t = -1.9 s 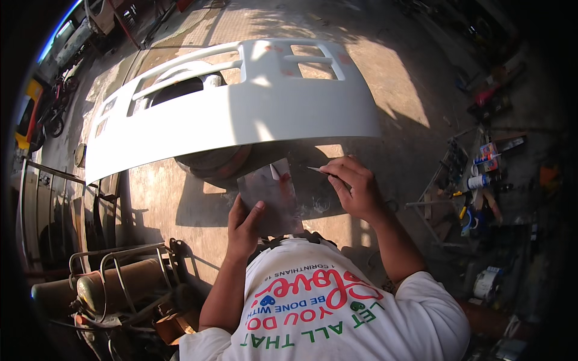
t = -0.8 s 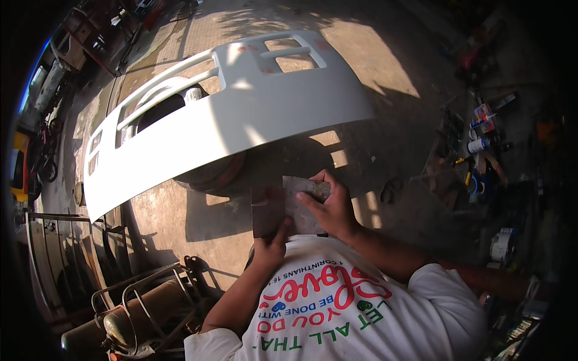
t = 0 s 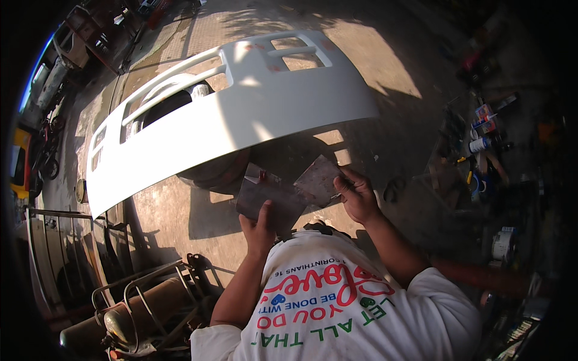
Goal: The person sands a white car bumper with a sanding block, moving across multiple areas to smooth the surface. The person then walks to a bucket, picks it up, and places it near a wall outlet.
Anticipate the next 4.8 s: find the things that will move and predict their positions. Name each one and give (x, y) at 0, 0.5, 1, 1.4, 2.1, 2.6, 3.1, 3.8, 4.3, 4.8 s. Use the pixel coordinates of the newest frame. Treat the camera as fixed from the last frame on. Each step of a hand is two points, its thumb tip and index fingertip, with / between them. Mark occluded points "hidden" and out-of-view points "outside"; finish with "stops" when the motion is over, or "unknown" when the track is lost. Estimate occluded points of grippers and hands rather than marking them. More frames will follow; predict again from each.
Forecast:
large metal putty mixing plate: (270, 199) (298, 204) (279, 160) (275, 176) (275, 213) (260, 212) (272, 211) (256, 190) (260, 179) (254, 179)
small metal putty spreader with white edge: (319, 181) (333, 202) (302, 219) (314, 205) (302, 172) (301, 206) (321, 193) (312, 198) (294, 200) (312, 211)
left hand: (266, 203)/(258, 197) (285, 201)/(286, 198) (274, 166)/(285, 176) (276, 185)/(276, 179) (272, 206)/(271, 188) (258, 214)/(254, 194) (257, 208)/(254, 193) (252, 201)/(244, 174) (245, 177)/(243, 164) (248, 181)/(238, 168)
right hand: (333, 182)/(326, 174) (346, 211)/(337, 203) (294, 221)/(295, 207) (329, 203)/(332, 195) (312, 195)/(295, 191) (307, 224)/(290, 223) (334, 208)/(314, 205) (326, 213)/(296, 212) (308, 224)/(289, 220) (319, 224)/(297, 223)

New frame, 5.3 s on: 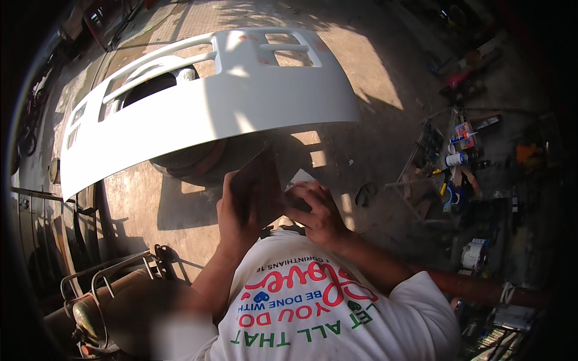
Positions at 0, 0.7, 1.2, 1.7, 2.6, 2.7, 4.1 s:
large metal putty mixing plate: (259, 188) (252, 161) (268, 186) (266, 168) (243, 153) (240, 150) (258, 170)
small metal putty spreader with white edge: (299, 187) (296, 187) (315, 159) (323, 159) (304, 185) (308, 192) (299, 164)
left hand: (252, 190)/(241, 169) (246, 174)/(241, 148) (281, 195)/(260, 166) (251, 163)/(244, 151) (247, 161)/(233, 141) (241, 158)/(230, 141) (252, 181)/(238, 156)
right hand: (308, 215)/(280, 205) (306, 207)/(280, 196) (320, 187)/(294, 175) (335, 178)/(310, 162) (313, 204)/(290, 195) (308, 209)/(291, 200) (295, 199)/(275, 185)

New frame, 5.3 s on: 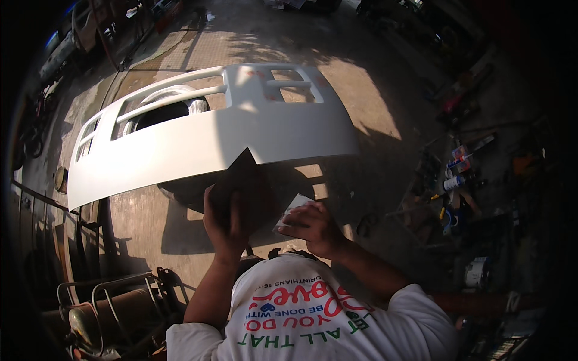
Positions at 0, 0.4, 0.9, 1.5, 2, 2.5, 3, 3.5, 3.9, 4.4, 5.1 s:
large metal putty mixing plate: (244, 191) (249, 217) (244, 199) (243, 198) (215, 201) (256, 201) (219, 208) (173, 210) (192, 169) (184, 127) (140, 197)
small metal putty spreader with white edge: (294, 214) (303, 194) (283, 204) (273, 210) (283, 216) (294, 196) (260, 199) (203, 228) (222, 165) (203, 128) (182, 158)
left hand: (239, 197)/(226, 181) (237, 214)/(230, 203) (246, 213)/(230, 191) (228, 197)/(223, 182) (206, 203)/(190, 191) (250, 210)/(236, 192) (216, 218)/(207, 200) (164, 204)/(166, 197) (190, 177)/(189, 167) (179, 124)/(183, 125) (133, 195)/(138, 198)
right hand: (303, 233)/(282, 229) (313, 215)/(291, 207) (286, 230)/(267, 225) (280, 232)/(263, 221) (288, 243)/(269, 237) (297, 224)/(276, 220) (273, 224)/(250, 219) (211, 238)/(193, 229) (232, 179)/(209, 169) (204, 143)/(193, 128) (182, 154)/(189, 148)

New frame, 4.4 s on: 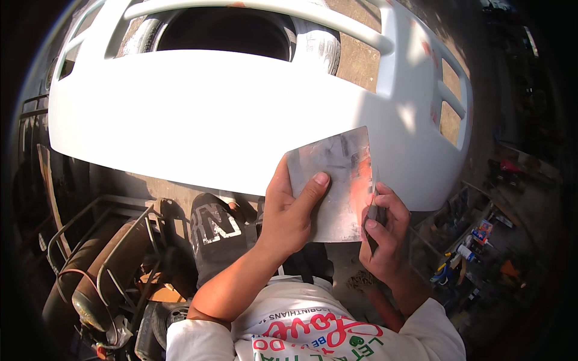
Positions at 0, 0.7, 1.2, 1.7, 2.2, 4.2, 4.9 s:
large metal putty mixing plate: (331, 187) (177, 242) (168, 242) (147, 209) (152, 211) (180, 223) (193, 221)
small metal putty spreader with white edge: (373, 215) (290, 226) (255, 204) (173, 181) (181, 174) (273, 164) (247, 117)
left hand: (322, 172)/(319, 154) (160, 234)/(169, 234) (159, 229)/(163, 234) (139, 200)/(142, 203) (141, 203)/(148, 205) (171, 208)/(174, 213) (181, 209)/(186, 212)
right hand: (352, 230)/(360, 223) (299, 235)/(308, 198) (258, 213)/(262, 176) (178, 194)/(169, 171) (185, 185)/(176, 164) (289, 186)/(276, 155) (242, 125)/(247, 107)

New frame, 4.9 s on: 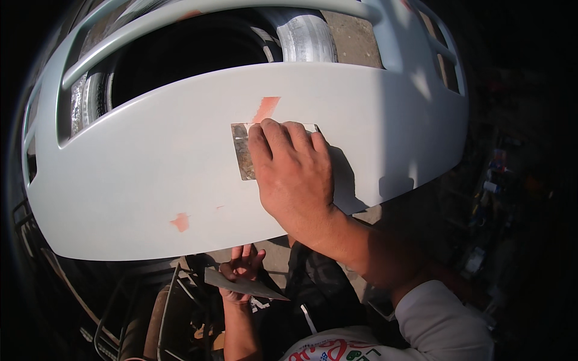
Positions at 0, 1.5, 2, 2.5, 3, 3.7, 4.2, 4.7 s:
large metal putty mixing plate: (244, 285) (232, 288) (243, 274) (320, 224) (339, 172) (316, 220) (248, 241) (171, 255)
small metal putty spreader with white edge: (266, 149) (302, 133) (302, 180) (376, 190) (399, 212) (401, 160) (343, 184) (241, 217)
left hand: (225, 278)/(232, 280) (218, 283)/(223, 276) (222, 274)/(230, 255) (298, 234)/(281, 204) (338, 195)/(310, 169) (288, 230)/(287, 200) (249, 255)/(235, 226) (169, 268)/(165, 247)
right hand: (265, 161)/(261, 136) (322, 150)/(303, 126) (322, 196)/(296, 169) (368, 227)/(364, 220) (403, 248)/(400, 251) (402, 166)/(394, 150) (351, 188)/(317, 170) (253, 221)/(216, 206)

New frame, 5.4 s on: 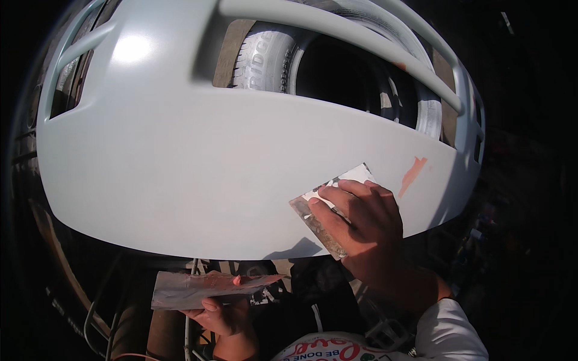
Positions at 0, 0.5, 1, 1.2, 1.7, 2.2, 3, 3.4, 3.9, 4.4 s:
large metal putty mixing plate: (212, 289) (252, 287) (254, 292) (243, 271) (387, 250) (439, 230) (450, 244) (442, 251) (409, 266) (417, 265)
small metal putty spreader with white edge: (330, 206) (285, 135) (274, 152) (309, 216) (421, 241) (448, 260) (455, 242) (449, 244) (426, 255) (416, 267)
left hand: (213, 304)/(189, 271) (246, 295)/(247, 282) (251, 299)/(251, 287) (234, 280)/(229, 256) (387, 263)/(377, 243) (442, 241)/(437, 232) (451, 247)/(444, 243) (440, 255)/(436, 248) (407, 272)/(404, 264) (415, 270)/(417, 263)
right hand: (331, 225)/(319, 205) (310, 155)/(285, 121) (303, 158)/(286, 139) (322, 233)/(298, 213) (409, 262)/(411, 256) (440, 273)/(449, 262) (456, 243)/(456, 233) (450, 242)/(451, 233) (423, 260)/(425, 252) (412, 279)/(413, 273)

